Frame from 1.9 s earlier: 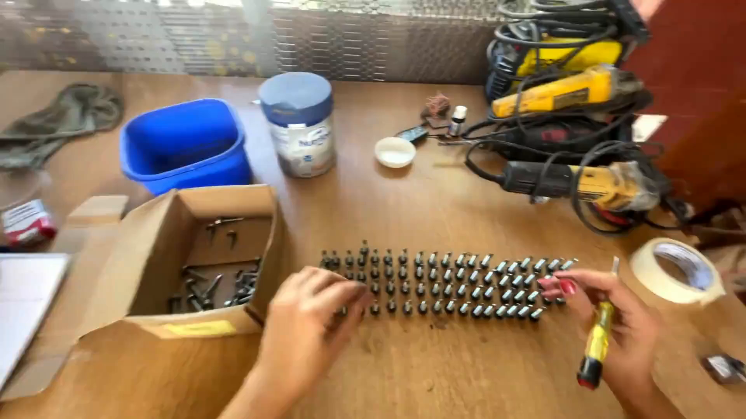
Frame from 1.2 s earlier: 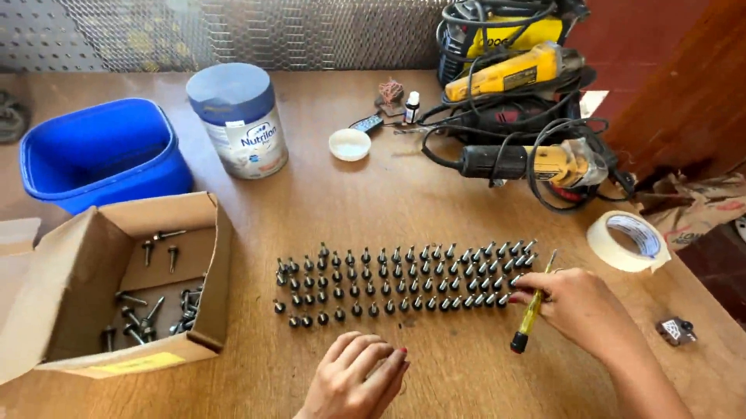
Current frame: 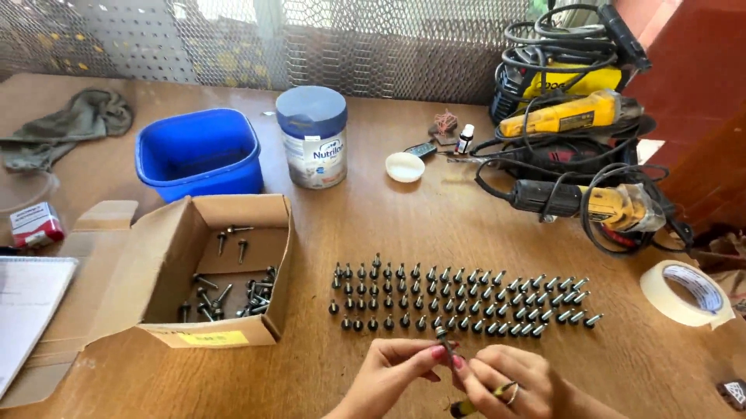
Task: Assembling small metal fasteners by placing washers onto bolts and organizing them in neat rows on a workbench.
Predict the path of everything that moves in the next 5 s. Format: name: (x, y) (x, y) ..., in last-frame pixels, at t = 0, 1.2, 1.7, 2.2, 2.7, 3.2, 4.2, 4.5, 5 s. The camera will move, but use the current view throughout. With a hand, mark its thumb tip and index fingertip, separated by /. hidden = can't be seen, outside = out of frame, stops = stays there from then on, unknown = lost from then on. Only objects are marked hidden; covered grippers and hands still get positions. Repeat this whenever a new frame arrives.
yellow-handled screwdriver: (484, 398) (508, 370) (515, 377) (516, 380) (514, 382) (512, 382) (510, 385) (509, 386) (501, 390)
metal bolt with black washer: (445, 343) (427, 329) stops
left hand: (439, 352)/(452, 347) (428, 342)/(440, 348) (432, 345)/(444, 354) (435, 348)/(445, 353) (437, 350)/(447, 353) (438, 352)/(447, 351) (440, 355)/(443, 355) stops
right hand: (453, 377)/(458, 365) (455, 350)/(455, 341) (450, 361)/(460, 358) (449, 360)/(463, 361) (450, 362)/(464, 362) (448, 363)/(458, 358) (446, 361)/(457, 362) (444, 362)/(454, 362) (444, 366)/(452, 362)

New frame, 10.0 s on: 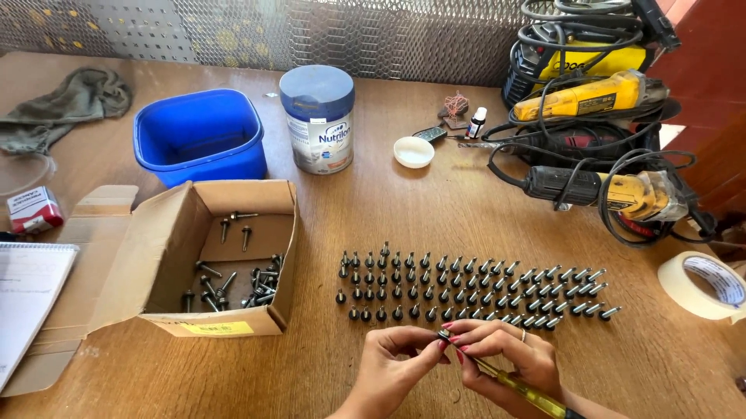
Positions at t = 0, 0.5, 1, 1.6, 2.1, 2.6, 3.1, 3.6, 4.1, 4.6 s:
yellow-handled screwdriver: (516, 385) (512, 387) (449, 365) hidden hidden hidden hidden (550, 394) (550, 382) (544, 396)
metal bolt with black washer: (443, 339) (444, 340) (414, 347) (374, 380) (374, 392) (369, 400) (421, 386) (485, 369) (467, 357) (454, 352)
left hand: (447, 344)/(448, 342) (448, 349)/(448, 348) (421, 360)/(417, 351) (19, 335)/(12, 342) (38, 409)/(10, 370) (38, 410)/outside (29, 413)/(20, 372) (356, 356)/(373, 325) (464, 345)/(480, 367) (450, 348)/(464, 360)
right hand: (456, 360)/(466, 357) (453, 358)/(458, 356) (419, 363)/(422, 363) (385, 392)/(379, 381) (402, 400)/(381, 397) (385, 409)/(372, 404) unknown

